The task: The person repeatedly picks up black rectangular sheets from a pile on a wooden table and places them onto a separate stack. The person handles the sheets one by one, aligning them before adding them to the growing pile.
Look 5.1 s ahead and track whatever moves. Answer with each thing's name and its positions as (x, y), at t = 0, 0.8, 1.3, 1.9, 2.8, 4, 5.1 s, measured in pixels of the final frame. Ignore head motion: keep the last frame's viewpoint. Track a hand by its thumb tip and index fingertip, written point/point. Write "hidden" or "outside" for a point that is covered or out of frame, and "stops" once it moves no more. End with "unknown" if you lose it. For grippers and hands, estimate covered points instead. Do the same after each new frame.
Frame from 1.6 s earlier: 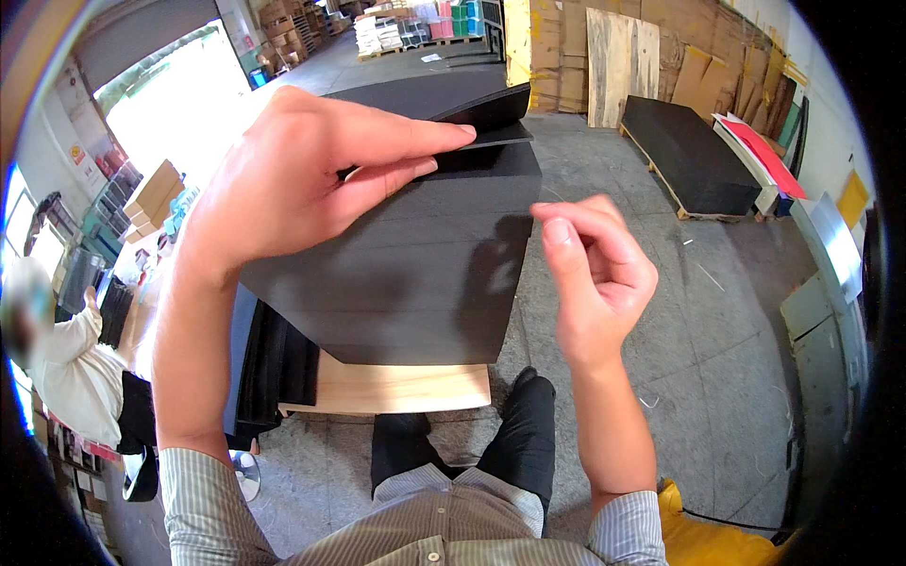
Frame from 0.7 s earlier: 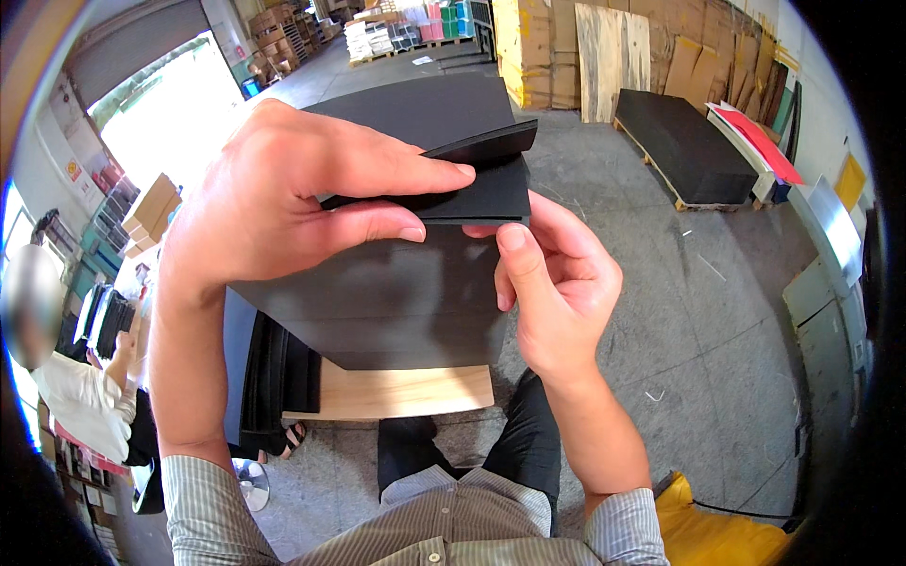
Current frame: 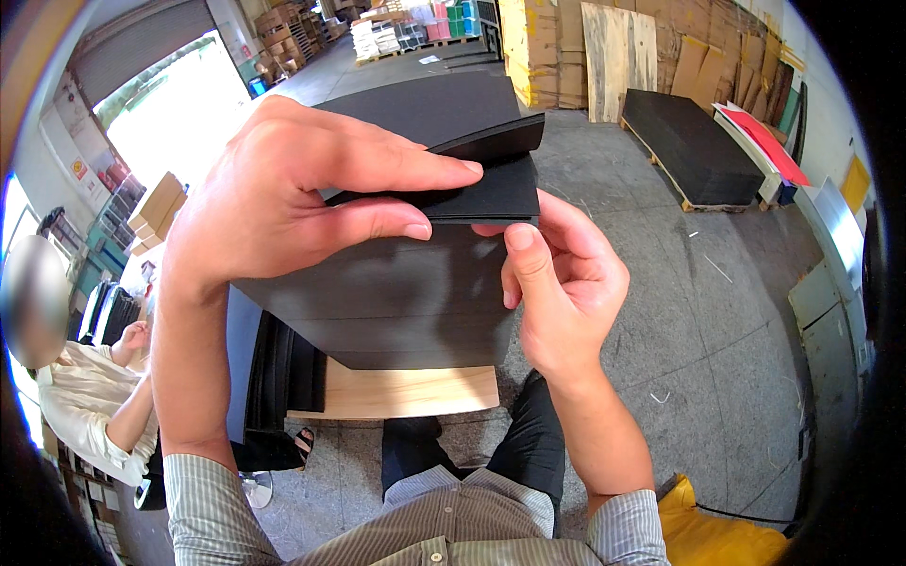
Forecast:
bundle of black rectangular sheets: (418, 117) (407, 112) (371, 113) (349, 125) (337, 126) (435, 419) (409, 416)
left hand: (413, 238)/(448, 172) (406, 210)/(454, 166) (429, 212)/(465, 170) (420, 217)/(483, 166) (307, 197)/(346, 139) (363, 430)/(354, 418) (318, 433)/(299, 401)
right hand: (510, 232)/(509, 190) (526, 221)/(511, 225) (523, 176)/(506, 233) (534, 183)/(513, 220) (658, 118)/(571, 187) (524, 407)/(520, 395) (509, 438)/(507, 421)

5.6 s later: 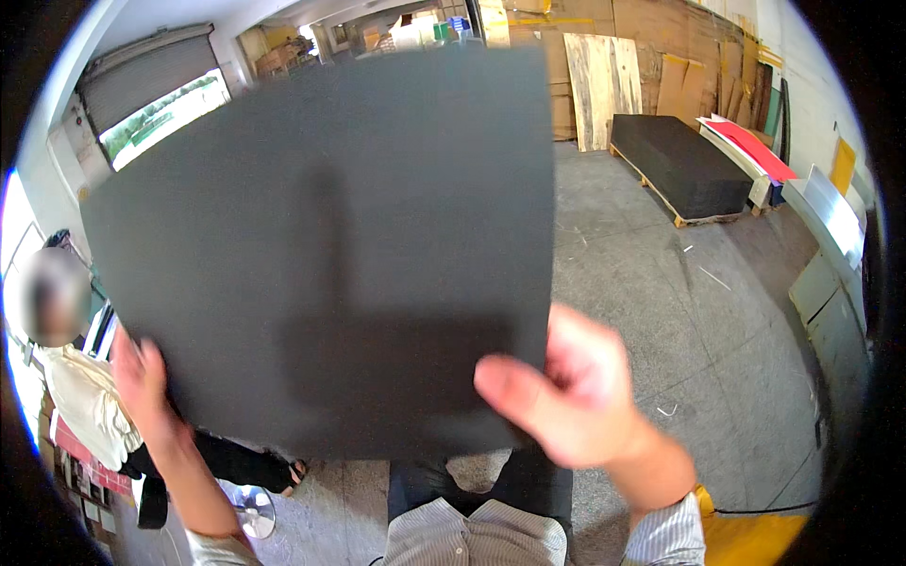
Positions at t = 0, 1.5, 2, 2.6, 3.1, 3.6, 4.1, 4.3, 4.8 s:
bundle of black rectangular sheets: (340, 262) (406, 150) (408, 150) (408, 150) (412, 147) (394, 154) (352, 124) (354, 111) (368, 113)
left hand: (148, 338)/(133, 302) (266, 154)/(274, 146) (270, 152)/(275, 145) (271, 152)/(278, 144) (268, 152)/(275, 143) (274, 154)/(280, 146) (280, 88)/(289, 64) (390, 205)/(393, 144) (369, 199)/(392, 154)
right hand: (484, 367)/(464, 331) (550, 179)/(528, 165) (550, 180)/(542, 162) (541, 200)/(558, 173) (553, 186)/(559, 161) (520, 194)/(529, 126) (486, 112)/(477, 92) (476, 93)/(467, 79) (562, 126)/(567, 95)

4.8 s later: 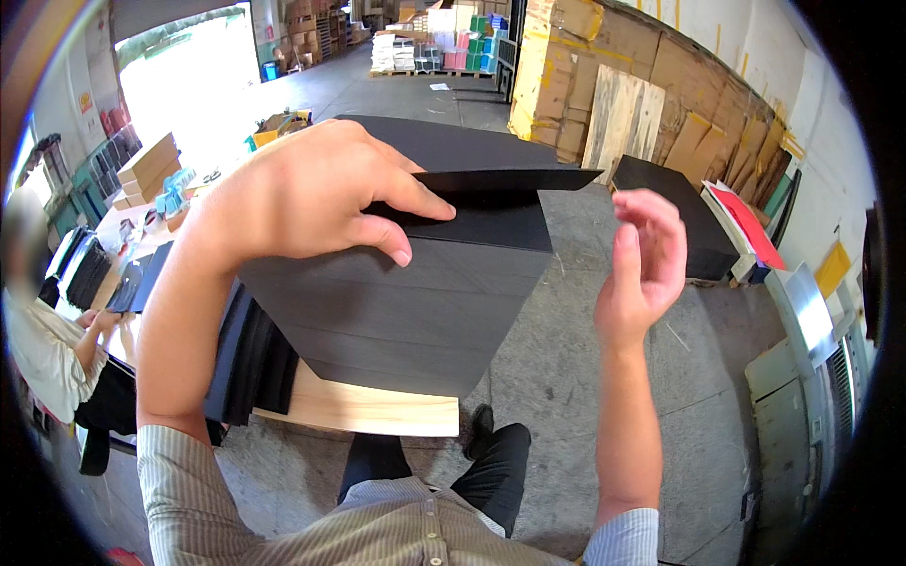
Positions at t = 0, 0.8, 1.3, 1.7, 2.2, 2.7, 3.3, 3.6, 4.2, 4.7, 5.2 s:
bundle of black rectangular sheets: (425, 153) (447, 151) (452, 172) (454, 171) (461, 158) (451, 145) (451, 145) (454, 155) (466, 151) stops
left hand: (406, 255)/(439, 207) (401, 221)/(432, 203) (371, 242)/(373, 224) (376, 244)/(371, 232) (370, 224)/(382, 210) (363, 217)/(389, 202) (370, 215)/(397, 202) (367, 220)/(415, 214) (391, 254)/(428, 192) (384, 247)/(435, 191) (378, 245)/(439, 190)
right hand: (614, 230)/(628, 200) (534, 266)/(548, 227) (513, 274)/(524, 245) (503, 277)/(515, 247) (498, 272)/(520, 238) (505, 269)/(544, 214) (506, 271)/(539, 224) (509, 270)/(546, 240) (501, 274)/(539, 242) (515, 274)/(559, 242) (510, 274)/(549, 240)

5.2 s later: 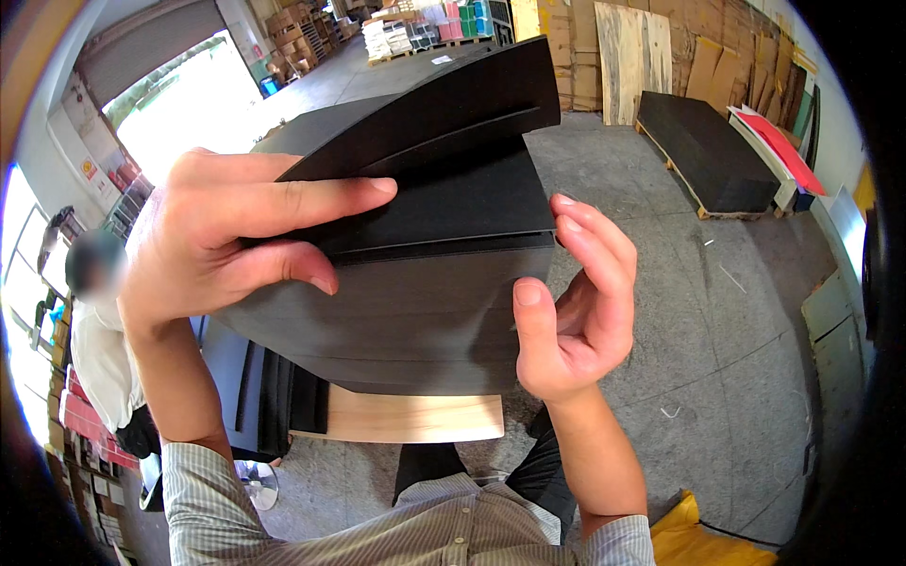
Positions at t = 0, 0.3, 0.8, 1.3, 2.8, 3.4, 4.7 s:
bundle of black rectangular sheets: (411, 125) (409, 125) (411, 122) (406, 122) (381, 126) (336, 152) (349, 141)
left hand: (324, 278)/(376, 191) (329, 285)/(373, 186) (322, 270)/(366, 188) (314, 261)/(362, 194) (327, 274)/(382, 189) (332, 264)/(388, 193) (332, 263)/(383, 202)
right hand: (514, 278)/(560, 223) (514, 275)/(557, 224) (515, 273)/(555, 228) (514, 263)/(546, 224) (498, 249)/(540, 219) (520, 242)/(545, 212) (515, 242)/(536, 213)

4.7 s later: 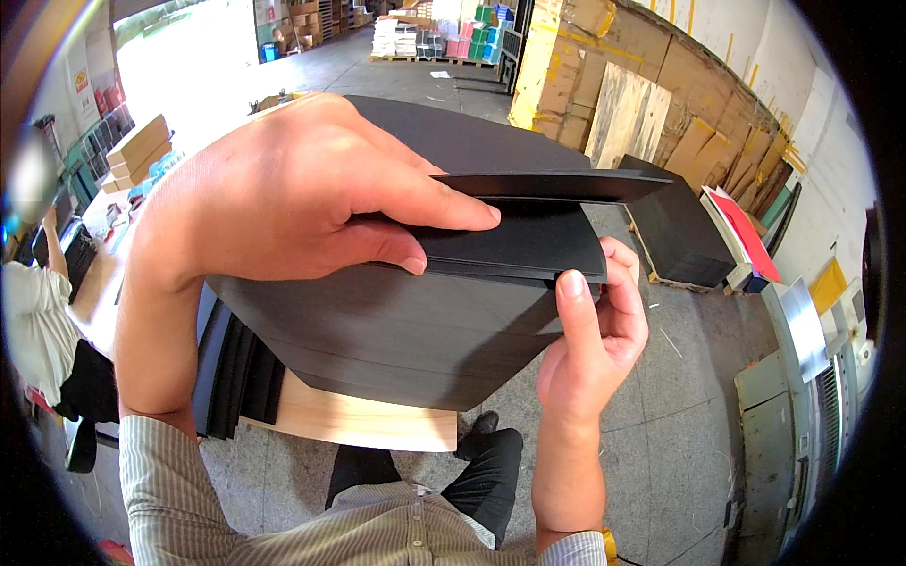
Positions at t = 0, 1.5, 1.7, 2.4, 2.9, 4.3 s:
bundle of black rectangular sheets: (460, 156) (520, 164) (522, 161) (527, 158) (523, 160) (472, 157)
left hand: (399, 262)/(481, 223) (391, 243)/(456, 190) (391, 242)/(453, 188) (402, 253)/(449, 180) (407, 253)/(467, 190) (394, 281)/(468, 211)
right hand: (554, 280)/(574, 260) (547, 243)/(567, 243) (550, 243)/(570, 241) (553, 247)/(570, 244) (552, 250)/(568, 227) (558, 291)/(586, 244)

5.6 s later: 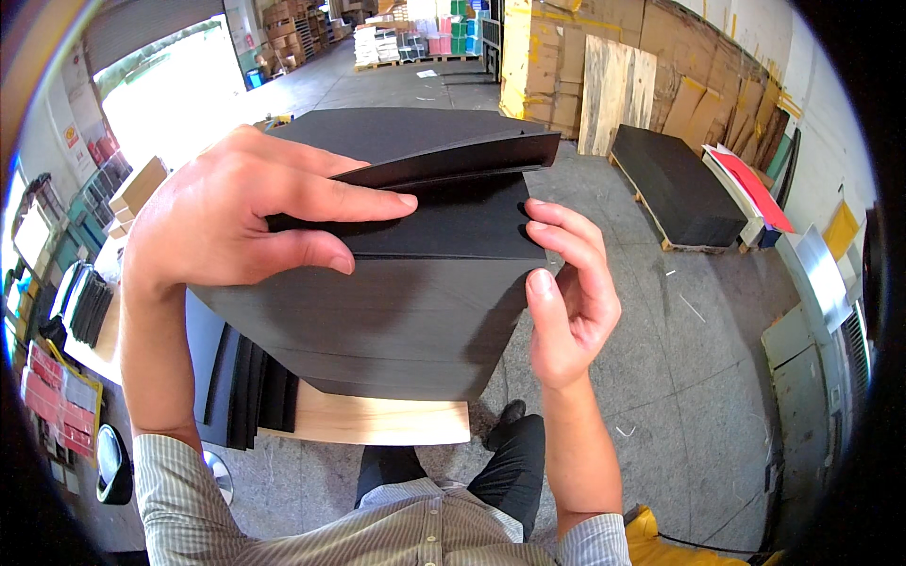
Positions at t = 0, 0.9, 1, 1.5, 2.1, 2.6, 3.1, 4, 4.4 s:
bundle of black rectangular sheets: (403, 146) (308, 128) (302, 120) (307, 129) (350, 151) (362, 140) (378, 132) (427, 315) (370, 436)
left hand: (341, 277)/(401, 203) (313, 150)/(392, 109) (307, 140)/(389, 99) (330, 149)/(395, 108) (339, 245)/(401, 168) (326, 192)/(389, 168) (307, 199)/(404, 105) (375, 519)/(376, 498) (305, 482)/(290, 436)
right hand: (524, 279)/(532, 234) (510, 272)/(502, 226) (515, 266)/(505, 227) (526, 258)/(519, 237) (520, 216)/(532, 209) (526, 209)/(575, 129) (532, 136)/(556, 121) (595, 448)/(620, 364) (522, 493)/(542, 432)

